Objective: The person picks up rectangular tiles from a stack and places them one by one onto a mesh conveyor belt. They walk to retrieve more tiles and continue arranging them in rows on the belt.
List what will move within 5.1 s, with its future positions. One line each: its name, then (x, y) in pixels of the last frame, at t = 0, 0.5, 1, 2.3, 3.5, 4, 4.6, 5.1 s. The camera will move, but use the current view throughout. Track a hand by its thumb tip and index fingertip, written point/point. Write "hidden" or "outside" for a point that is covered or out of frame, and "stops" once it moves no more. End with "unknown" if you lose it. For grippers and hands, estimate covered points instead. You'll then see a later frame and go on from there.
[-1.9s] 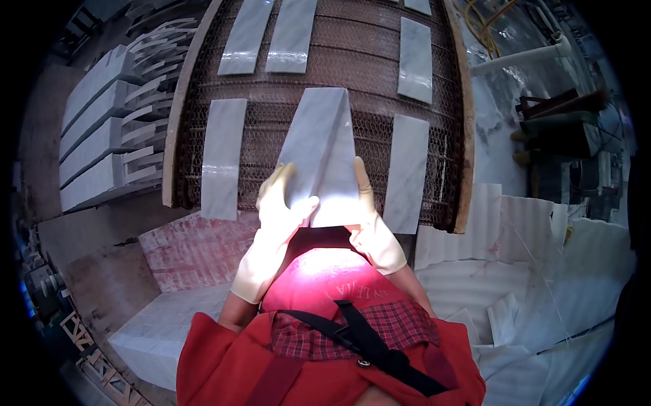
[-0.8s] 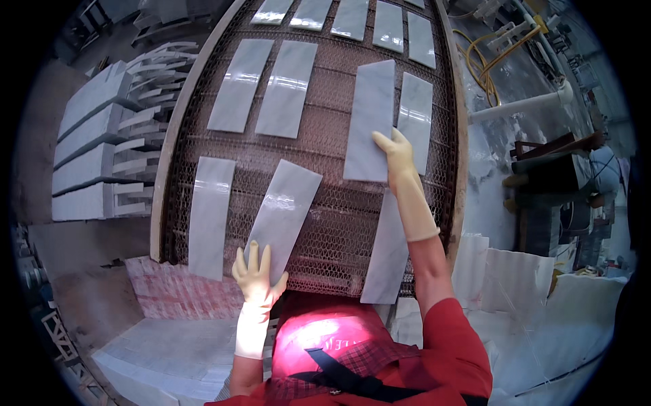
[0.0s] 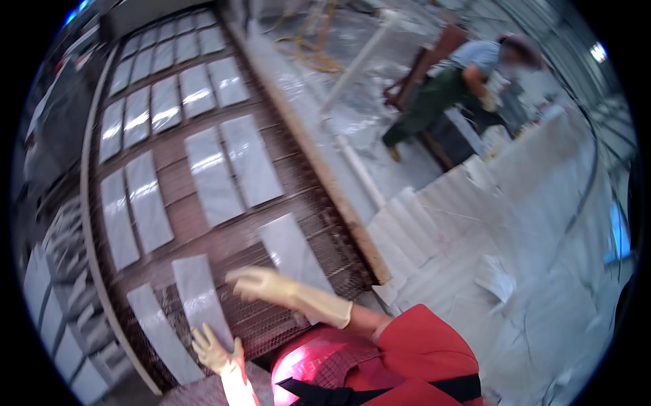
white marble tile: (201, 302) (196, 303) (205, 313) (199, 305) (193, 306) (204, 305) (181, 195) (176, 191)
white marble tile: (201, 303) (198, 305) (217, 314) (238, 317) (233, 306) stops
left hand: (236, 345)/(202, 327) (226, 336)/(191, 322) (222, 342)/(191, 330) (234, 344)/(201, 328) (223, 344)/(197, 329) (231, 344)/(204, 334) outside outside
right hand: (238, 285)/(230, 279) (216, 316)/(200, 336) (221, 319)/(217, 341) (235, 322)/(230, 331) (225, 334)/(223, 317) (210, 318)/(211, 314) (181, 188)/(186, 187) (178, 183)/(183, 179)

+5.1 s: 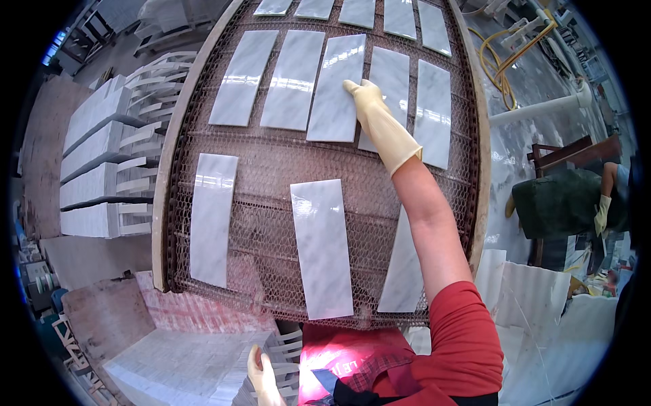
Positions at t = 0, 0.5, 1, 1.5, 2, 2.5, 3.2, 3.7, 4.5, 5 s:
white marble tile: (322, 249) (322, 249) (322, 249) (322, 249) (322, 249) (322, 249) (319, 249) (318, 279) (347, 299) (347, 296)
white marble tile: hidden hidden hidden hidden hidden hidden hidden (301, 264) (264, 285) (270, 251)
left hand: (263, 355)/(254, 347) (269, 355)/(261, 345) (272, 352)/(265, 343) (275, 354)/(268, 346) (281, 355)/(275, 347) (313, 306)/(289, 283) (344, 267)/(313, 231) (338, 299)/(303, 264) (247, 282)/(240, 265) (294, 271)/(267, 246)
right hand: (345, 81)/(349, 82) (362, 87)/(373, 71) (349, 146)/(355, 112) (355, 145)/(364, 111) (329, 135)/(336, 101) (342, 162)/(346, 136) (367, 259)/(366, 238) (309, 250)/(286, 246) (349, 276)/(325, 274) (369, 281)/(345, 276)

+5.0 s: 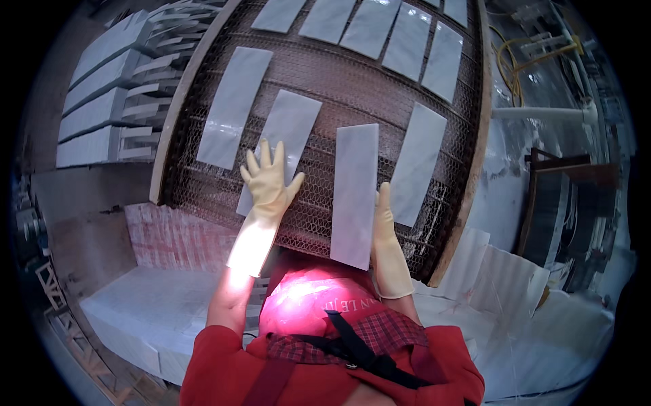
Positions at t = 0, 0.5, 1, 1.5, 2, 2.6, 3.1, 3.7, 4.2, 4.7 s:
white marble tile: (354, 196) (356, 196) (356, 194) (357, 193) (356, 193) (355, 192) (348, 185) (324, 145) (322, 140) (322, 140)
white marble tile: (280, 152) (281, 128) (284, 127) (284, 127) (284, 127) (283, 120) (274, 125) (275, 124) (272, 121) (269, 112)
left hand: (299, 175)/(279, 142) (297, 150)/(278, 113) (255, 126)/(233, 100) (242, 142)/(220, 111) (240, 141)/(219, 111) (297, 150)/(281, 119) (289, 153)/(273, 122) (288, 151)/(271, 121) (284, 149)/(269, 119) (278, 144)/(266, 115)
right hand: (377, 184)/(351, 184) (367, 188)/(360, 188) (369, 184)/(362, 185) (372, 183)/(364, 183) (372, 183)/(364, 183) (371, 183)/(362, 181) (362, 174)/(357, 171) (337, 135)/(333, 133) (387, 164)/(429, 153) (390, 165)/(428, 157)

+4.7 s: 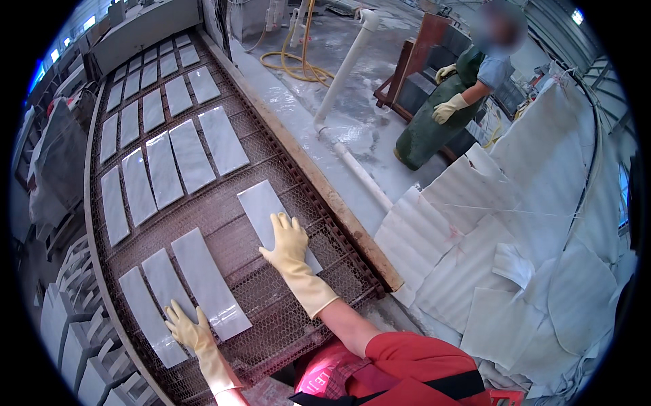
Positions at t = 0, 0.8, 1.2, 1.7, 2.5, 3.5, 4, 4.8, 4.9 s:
right hand: (263, 249)/(276, 214) (271, 252)/(282, 217) (225, 183)/(234, 152) (214, 162)/(221, 136) (220, 152)/(232, 128) (183, 172)/(189, 148) (185, 167)/(193, 134) (153, 189)/(160, 165) (154, 189)/(160, 167)

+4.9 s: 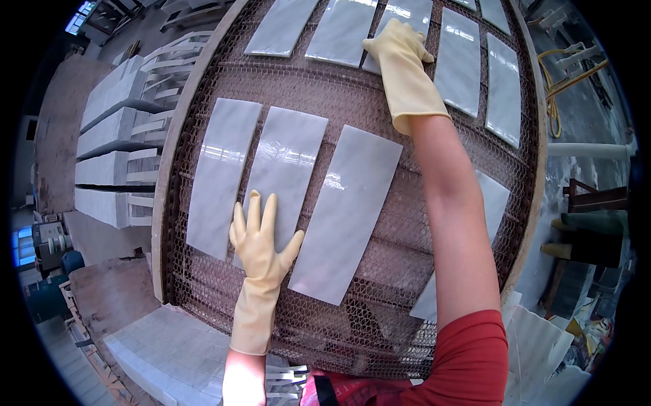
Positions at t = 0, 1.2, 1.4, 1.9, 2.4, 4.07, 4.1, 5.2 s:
white marble tile: (345, 213) (345, 213) (333, 227) (345, 255) (308, 315) hidden hidden hidden
left hand: (297, 235)/(270, 197) (299, 228)/(271, 191) (297, 224)/(270, 189) (303, 262)/(284, 236) (328, 385)/(321, 381) outside outside outside
right hand: (369, 42)/(395, 30) (365, 86)/(382, 65) (346, 129)/(359, 103) (325, 254)/(325, 229) (295, 356)/(287, 344) outside outside (188, 390)/(192, 380)

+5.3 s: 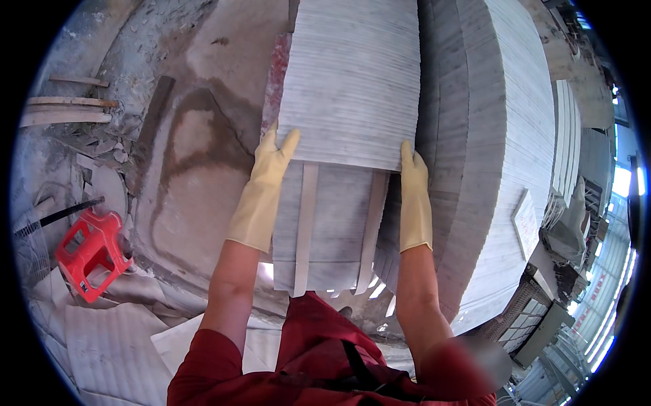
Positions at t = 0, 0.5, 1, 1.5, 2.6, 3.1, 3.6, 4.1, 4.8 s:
bundle of white marble tiles: (345, 155) (344, 161) (348, 166) (359, 178) (331, 215) (325, 227) (321, 319) (383, 361) (441, 390)
bundle of white marble tiles: (347, 130) (343, 137) (341, 135) (345, 145) (342, 158) stops
left hand: (295, 132)/(280, 119) (289, 134)/(272, 122) (285, 133)/(272, 120) (293, 148)/(270, 133) (264, 218)/(260, 206) (253, 221)/(255, 206) (239, 292)/(238, 277) (338, 319)/(320, 291) (444, 348)/(429, 343)
right hand: (405, 141)/(404, 150) (399, 175)/(399, 170) (396, 173)/(395, 167) (406, 170)/(397, 162) (396, 199)/(382, 188) (391, 192)/(362, 192) (357, 279)/(350, 275) (412, 337)/(401, 323) (453, 378)/(444, 367)

